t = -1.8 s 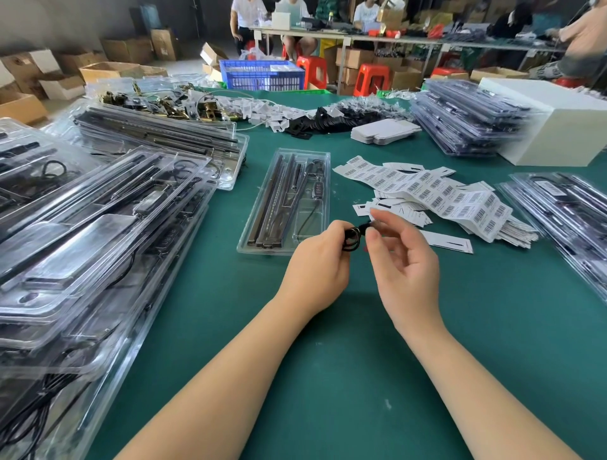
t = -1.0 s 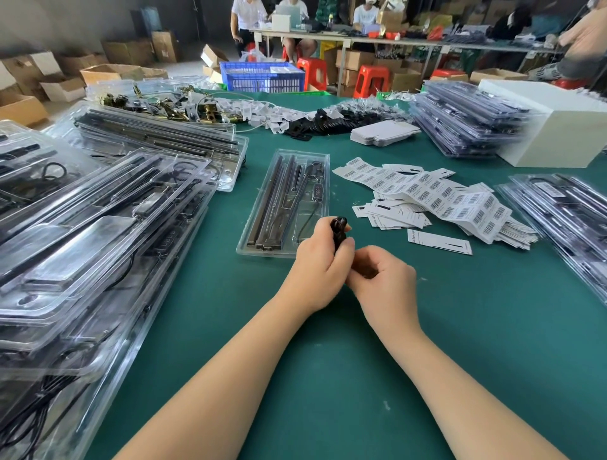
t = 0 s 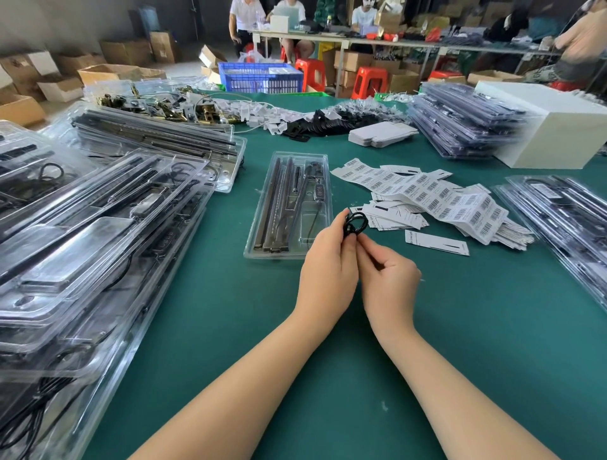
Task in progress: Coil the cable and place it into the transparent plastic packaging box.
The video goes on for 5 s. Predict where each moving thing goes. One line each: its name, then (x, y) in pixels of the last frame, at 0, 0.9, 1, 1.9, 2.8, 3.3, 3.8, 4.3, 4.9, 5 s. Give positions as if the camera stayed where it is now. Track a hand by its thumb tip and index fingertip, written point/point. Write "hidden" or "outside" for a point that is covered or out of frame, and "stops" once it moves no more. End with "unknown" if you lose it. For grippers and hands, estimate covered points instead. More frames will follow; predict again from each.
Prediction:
coiled black cable: (354, 226) (357, 231) (360, 228) (366, 231) (361, 230) (381, 231) (389, 240) (397, 240) (399, 240) (402, 233)
transparent plastic packaging box with dark rods: (293, 204) (293, 204) (293, 204) (293, 204) (293, 204) (293, 204) (306, 205) (311, 205) stops
left hand: (347, 237)/(350, 212) (352, 239)/(356, 213) (348, 235)/(347, 208) (348, 240)/(351, 229) (356, 242)/(358, 232) (365, 246)/(370, 239) (344, 264)/(340, 220) (338, 258)/(337, 257) (327, 251)/(325, 251) (325, 254)/(324, 254)
right hand: (355, 243)/(353, 231) (348, 244)/(352, 228) (350, 242)/(356, 229) (362, 240)/(366, 229) (360, 245)/(354, 228) (365, 235)/(353, 244) (381, 234)/(375, 242) (392, 233)/(388, 243) (397, 229)/(393, 241) (399, 223)/(397, 235)

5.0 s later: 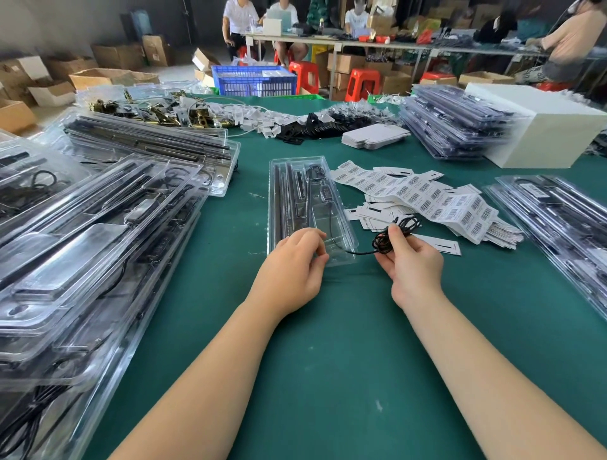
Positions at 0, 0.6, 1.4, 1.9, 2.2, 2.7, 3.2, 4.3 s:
coiled black cable: (395, 234) (374, 195) (370, 207) (377, 210) (374, 211) (369, 211) (365, 210) (359, 212)
transparent plastic packaging box with dark rods: (306, 207) (305, 208) (305, 210) (309, 209) (304, 209) (297, 207) (296, 195) (312, 194)
left hand: (319, 256)/(318, 257) (323, 260)/(320, 261) (325, 257)/(320, 257) (324, 264)/(337, 263) (339, 278)/(331, 246) (339, 281)/(323, 254) (331, 256)/(316, 237) (330, 249)/(324, 234)
right hand: (392, 225)/(389, 237) (369, 187)/(373, 206) (366, 200)/(361, 208) (375, 203)/(367, 208) (373, 203)/(364, 210) (368, 203)/(360, 210) (364, 203)/(356, 208) (357, 205)/(357, 216)

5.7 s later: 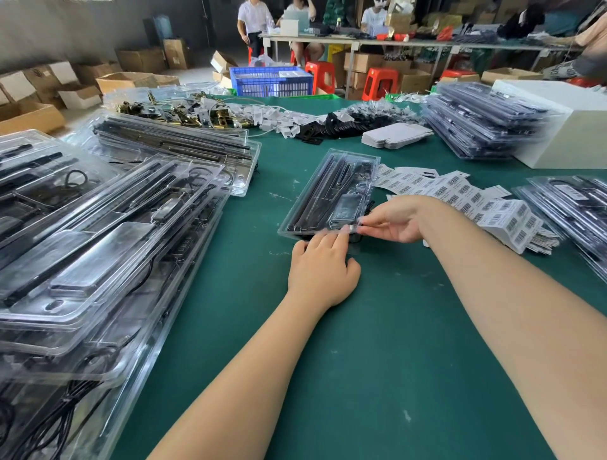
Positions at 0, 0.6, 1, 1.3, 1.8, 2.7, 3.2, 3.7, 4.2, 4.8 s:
coiled black cable: (353, 226) (349, 221) (346, 219) (344, 217) (344, 218) (340, 216) (338, 218) stops
left hand: (347, 254)/(344, 222) (348, 255)/(345, 235) (348, 256)/(342, 237) (349, 256)/(341, 235) (347, 256)/(339, 244) (337, 236)/(331, 220) (338, 236)/(331, 223) (337, 235)/(330, 226) (338, 234)/(330, 225) (332, 233)/(329, 240)
right hand: (354, 221)/(357, 223) (353, 218)/(360, 229) (354, 216)/(359, 214) (355, 219)/(355, 218) (357, 217)/(352, 206) (358, 219)/(343, 210) (360, 221)/(343, 212) (361, 225)/(347, 200) (361, 224)/(341, 201) (359, 231)/(336, 204)

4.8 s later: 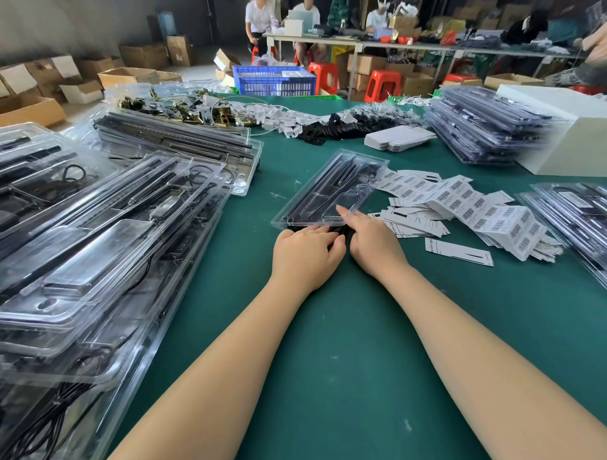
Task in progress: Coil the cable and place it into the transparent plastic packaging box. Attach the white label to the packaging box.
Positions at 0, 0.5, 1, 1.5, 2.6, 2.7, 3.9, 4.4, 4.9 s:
left hand: (334, 235)/(330, 242) (340, 231)/(330, 243) (332, 223)/(326, 237) (332, 239)/(320, 252) (338, 248)/(333, 233) (339, 249)/(333, 235) (339, 252)/(336, 230) (338, 257)/(334, 232) (345, 256)/(345, 226)
right hand: (360, 234)/(338, 206) (357, 227)/(337, 215) (343, 232)/(342, 212) (343, 227)/(346, 208) (351, 221)/(351, 215) (350, 222)/(350, 218) (353, 219)/(360, 240) (352, 224)/(350, 236) (353, 226)/(354, 225)

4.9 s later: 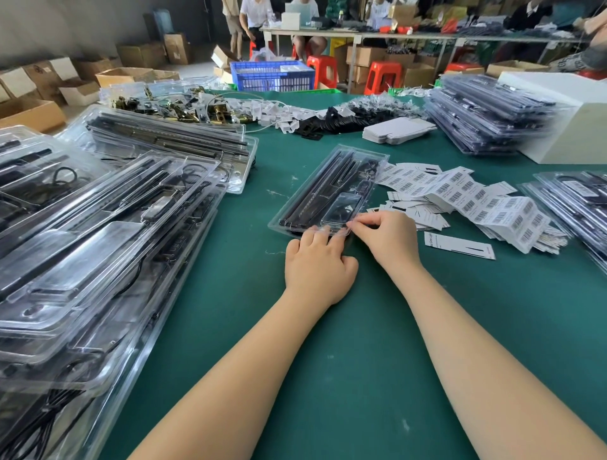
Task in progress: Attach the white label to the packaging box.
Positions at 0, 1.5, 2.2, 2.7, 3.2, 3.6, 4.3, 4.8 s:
white label card: (459, 246) (382, 238) (377, 242) (371, 235) (354, 227) (347, 216) (343, 214) (339, 207)
left hand: (342, 253)/(342, 222) (344, 250)/(342, 217) (345, 252)/(341, 222) (345, 253)/(341, 224) (346, 255)/(337, 233) (344, 255)/(337, 235) (345, 255)/(340, 230) (345, 255)/(340, 227)
right hand: (350, 222)/(351, 220) (373, 227)/(377, 231) (362, 234)/(359, 231) (366, 221)/(362, 222) (364, 213)/(364, 213) (363, 209)/(363, 204) (358, 205)/(360, 205) (349, 202)/(349, 200)

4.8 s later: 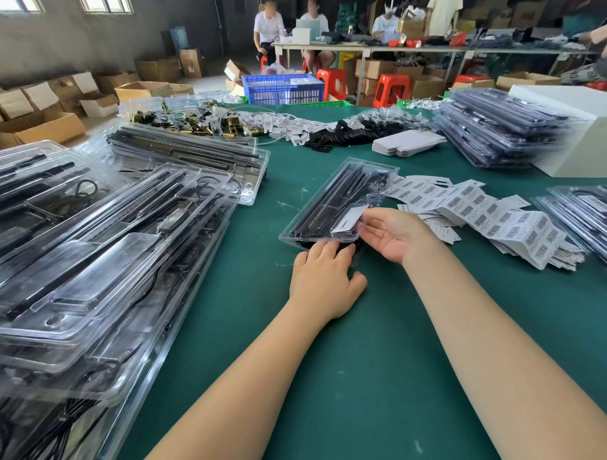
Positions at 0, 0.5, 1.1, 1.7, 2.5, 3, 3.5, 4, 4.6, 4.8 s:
left hand: (355, 268)/(350, 240) (355, 268)/(351, 244) (349, 267)/(350, 243) (350, 267)/(347, 244) (348, 266)/(343, 249) (348, 266)/(344, 251) (339, 266)/(342, 263) (336, 254)/(336, 252) (319, 258)/(333, 251) (319, 261)/(331, 255)
right hand: (360, 215)/(359, 213) (359, 225)/(366, 211) (362, 225)/(373, 210) (368, 230)/(373, 213) (360, 232)/(360, 234) (357, 238)/(365, 228) (365, 239)/(344, 227) (382, 251)/(344, 221) (372, 251)/(342, 222) (374, 250)/(341, 224)

